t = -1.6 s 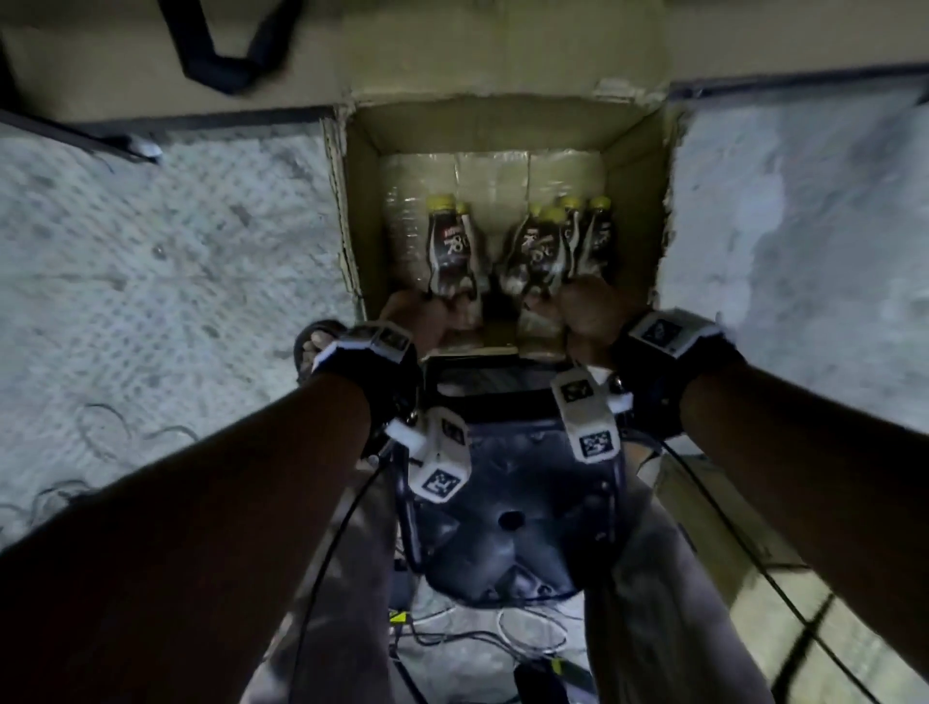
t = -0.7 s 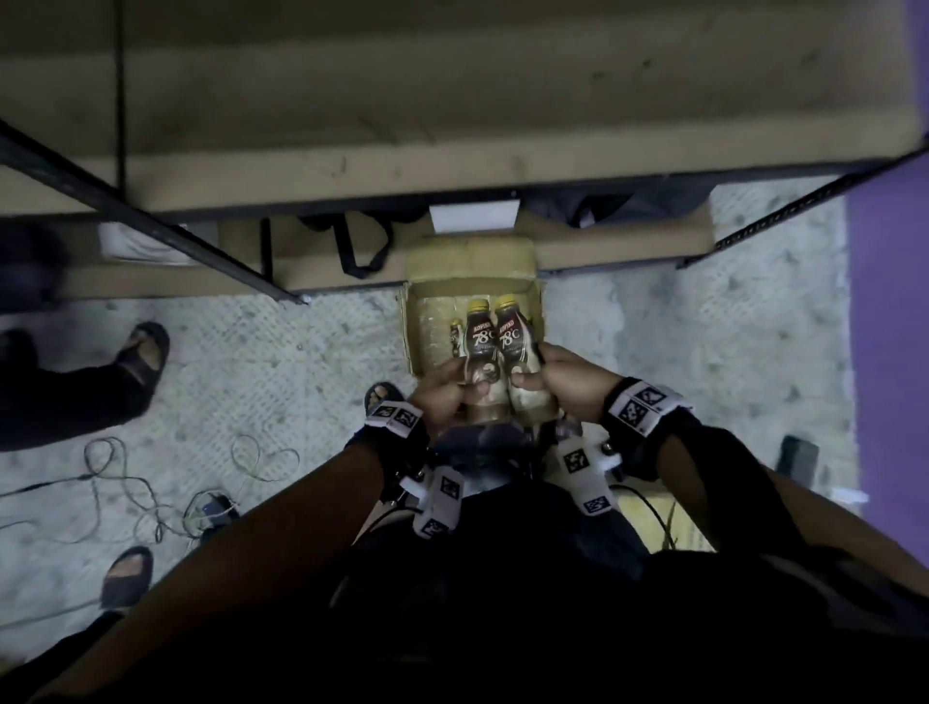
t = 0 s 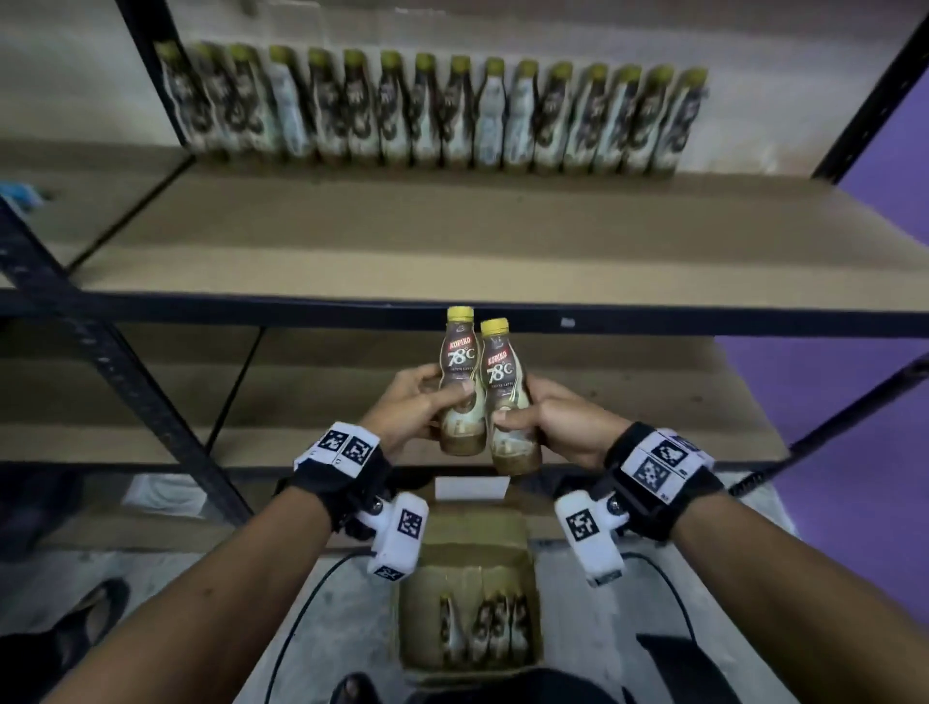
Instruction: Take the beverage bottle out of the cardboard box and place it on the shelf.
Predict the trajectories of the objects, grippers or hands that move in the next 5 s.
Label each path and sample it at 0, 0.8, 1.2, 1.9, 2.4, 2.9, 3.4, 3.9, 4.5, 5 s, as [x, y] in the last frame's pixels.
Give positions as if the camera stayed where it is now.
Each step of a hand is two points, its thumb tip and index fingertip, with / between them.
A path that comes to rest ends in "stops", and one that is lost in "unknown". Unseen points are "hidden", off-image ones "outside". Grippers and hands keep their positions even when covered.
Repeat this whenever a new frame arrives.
brown coffee bottle with yellow cap: [462, 380] [391, 216] [493, 183] [698, 148] [709, 126] stops
brown coffee bottle with yellow cap: [507, 395] [425, 227] [536, 191] [776, 149] [750, 141] [732, 134] stops
left hand: [477, 383]/[472, 373] [383, 196]/[377, 182] [511, 170]/[494, 142] [732, 142]/[711, 119] [728, 116]/[723, 112] [720, 117]/[712, 71] [630, 148]/[620, 151] [439, 185]/[436, 186] [431, 446]/[426, 450] [483, 582]/[474, 581]
right hand: [493, 422]/[478, 394] [377, 242]/[383, 206] [503, 180]/[508, 172] [769, 148]/[786, 134] [749, 144]/[752, 138] [733, 134]/[742, 133] [675, 159]/[684, 169] [512, 184]/[497, 198] [489, 439]/[482, 443] [578, 567]/[576, 567]

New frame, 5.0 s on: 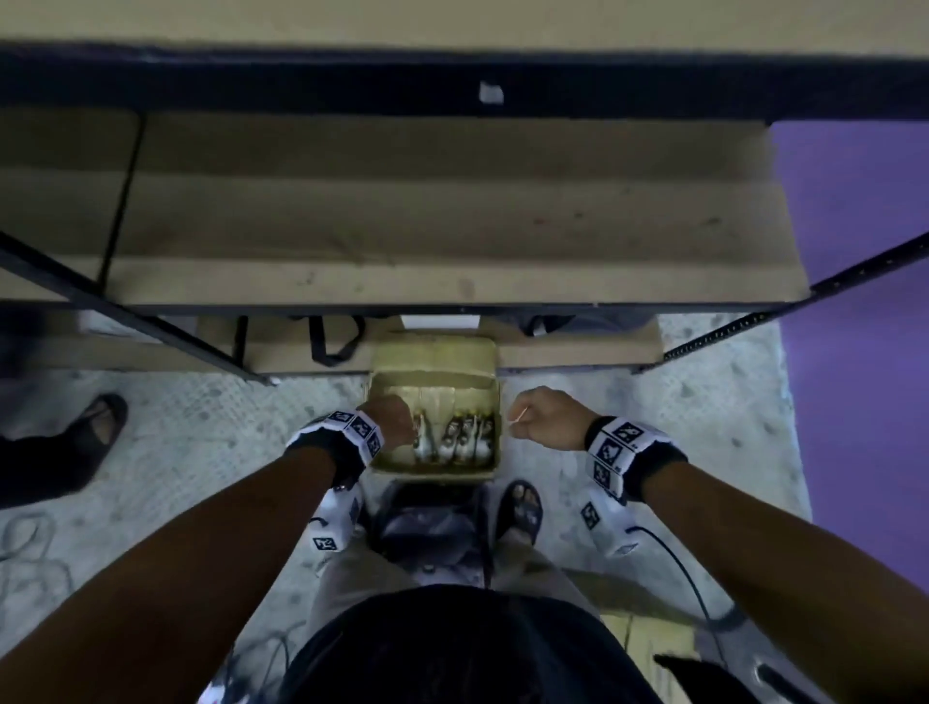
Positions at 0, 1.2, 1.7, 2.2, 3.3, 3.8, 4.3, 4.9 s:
brown coffee bottle with yellow cap: [424, 437] [424, 437] [415, 448] [404, 462] [414, 324] [312, 57] outside outside
brown coffee bottle with yellow cap: [485, 437] [485, 437] [472, 446] [455, 457] [452, 356] [331, 85] outside outside
right hand: [507, 427]/[508, 425] [466, 426]/[472, 424] unknown

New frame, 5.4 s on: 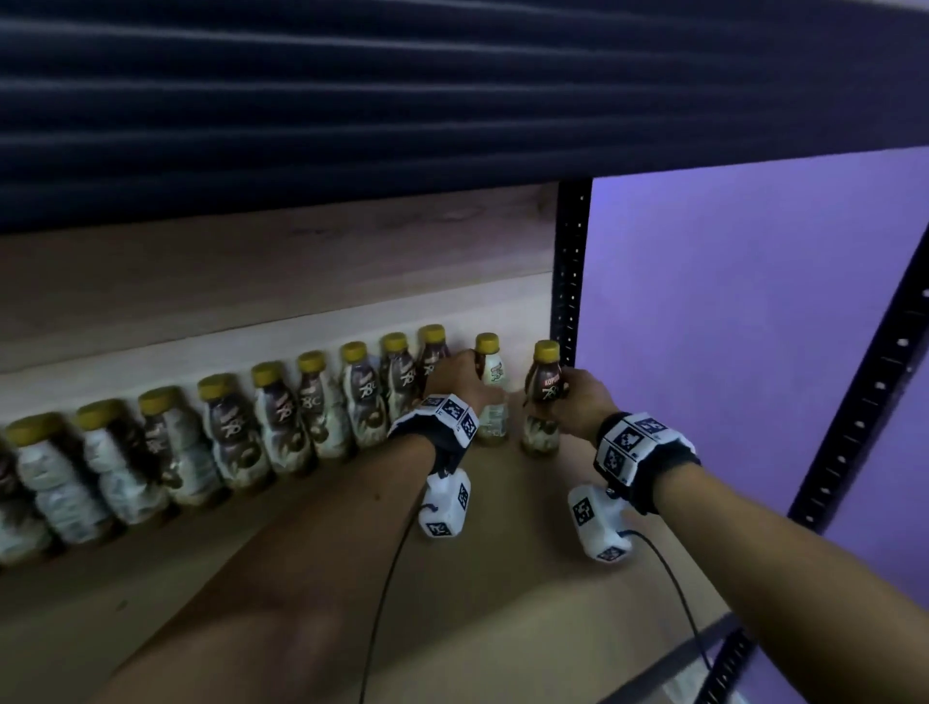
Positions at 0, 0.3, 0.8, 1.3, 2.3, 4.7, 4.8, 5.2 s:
brown coffee bottle with yellow cap: [491, 388] [472, 360] stops
brown coffee bottle with yellow cap: [543, 398] [518, 378] [506, 360] stops
left hand: [508, 393]/[486, 375] [485, 370]/[458, 345] [475, 407]/[459, 366] [291, 504]/[294, 468] outside unknown
right hand: [527, 406]/[538, 385] [513, 385]/[522, 373] [505, 373]/[513, 370] [403, 448]/[414, 431] outside outside outside outside

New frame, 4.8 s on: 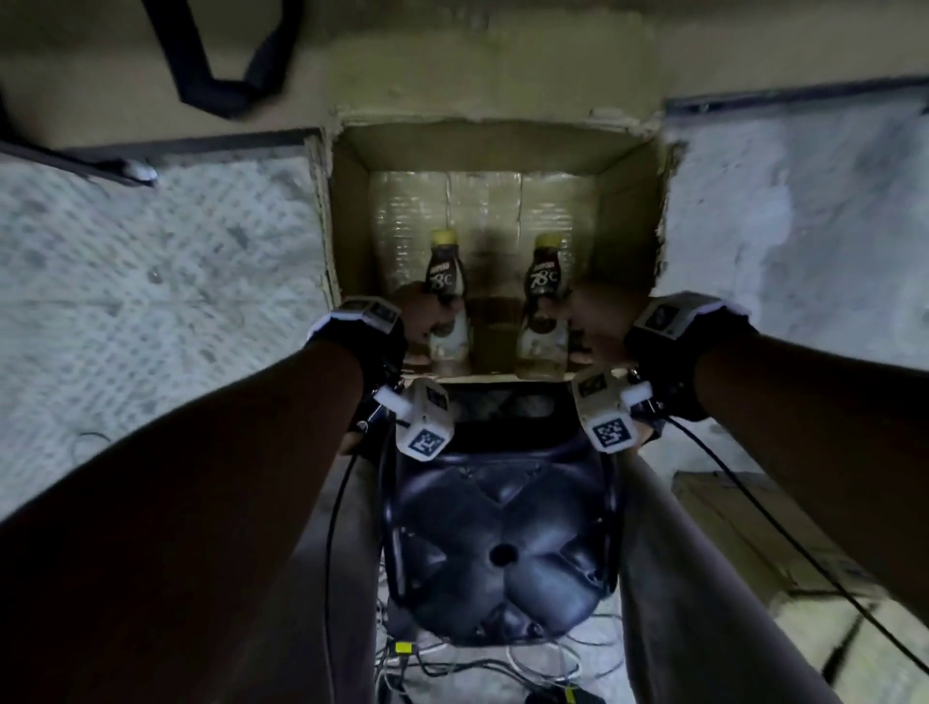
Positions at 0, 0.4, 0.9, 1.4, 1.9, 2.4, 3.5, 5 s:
brown coffee bottle with yellow cap: [446, 302] [321, 415] hidden hidden hidden hidden hidden hidden
brown coffee bottle with yellow cap: [543, 306] [584, 438] hidden hidden hidden hidden hidden hidden
left hand: [461, 308]/[457, 311] [357, 406]/[348, 411] unknown
right hand: [533, 307]/[538, 320] [556, 432]/[557, 414] unknown

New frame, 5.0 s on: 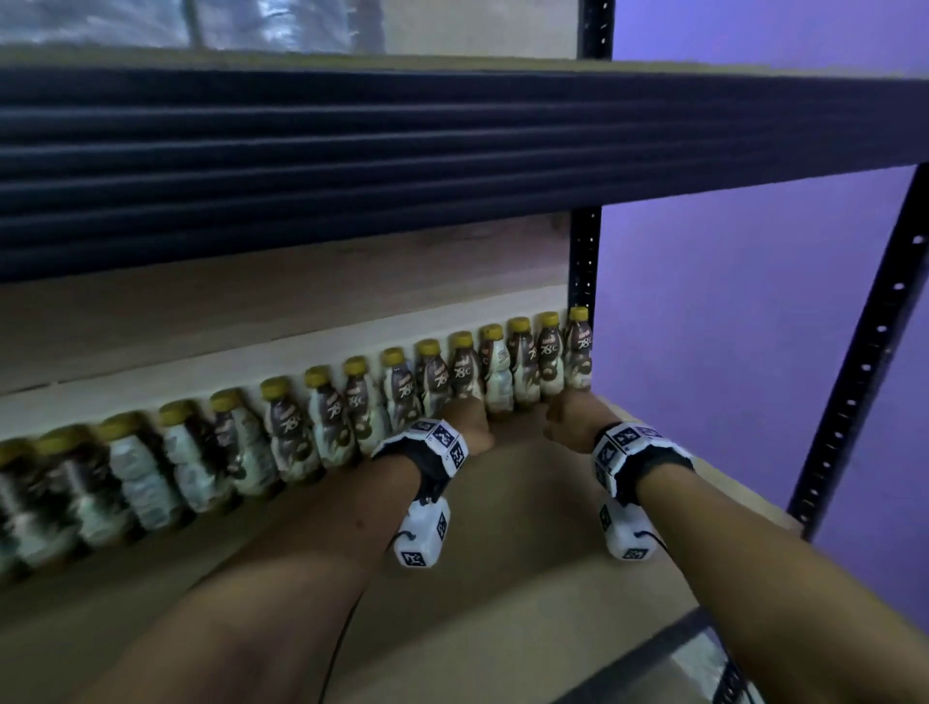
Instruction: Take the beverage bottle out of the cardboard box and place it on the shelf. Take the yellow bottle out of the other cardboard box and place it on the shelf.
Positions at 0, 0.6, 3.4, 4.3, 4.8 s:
left hand: [488, 435]/[479, 439] outside outside outside outside
right hand: [546, 426]/[555, 420] outside outside outside outside

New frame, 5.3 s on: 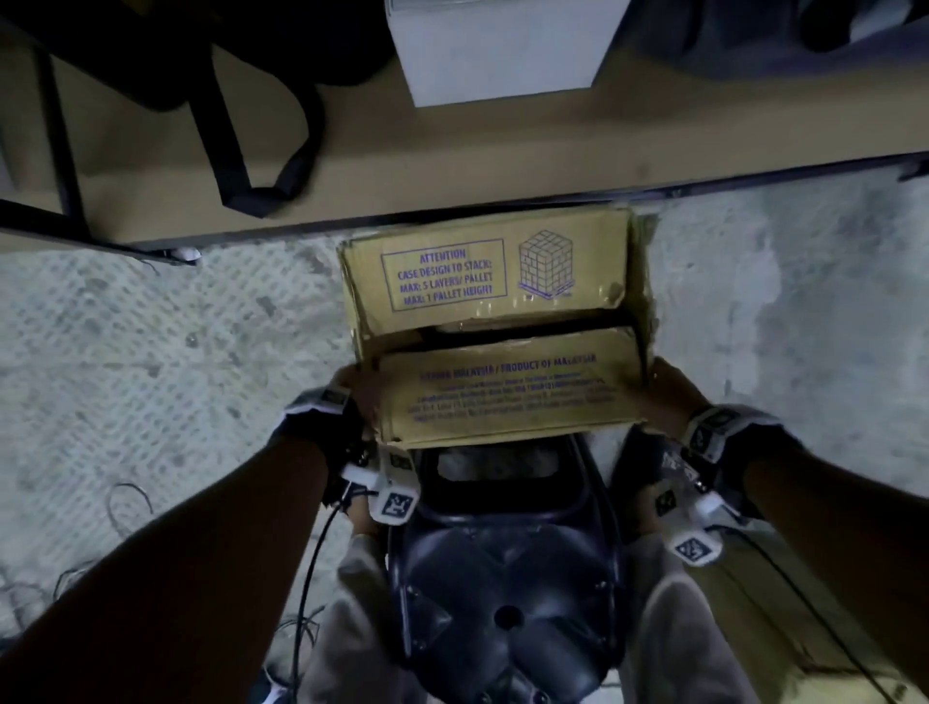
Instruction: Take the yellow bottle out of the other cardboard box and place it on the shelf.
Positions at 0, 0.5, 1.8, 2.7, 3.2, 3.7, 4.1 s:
worn cardboard box with blue print: [498, 327] [712, 350] [913, 307] stops
cardboard box of yellow bottles: [813, 639] [813, 639] [813, 639] [813, 639] outside outside outside
left hand: [383, 377]/[377, 376] [594, 381]/[603, 329] [707, 432]/[699, 404] outside/[735, 702] outside outside outside
right hand: [607, 377]/[626, 376] [880, 496]/[856, 475] [816, 472]/[794, 483] outside outside outside outside

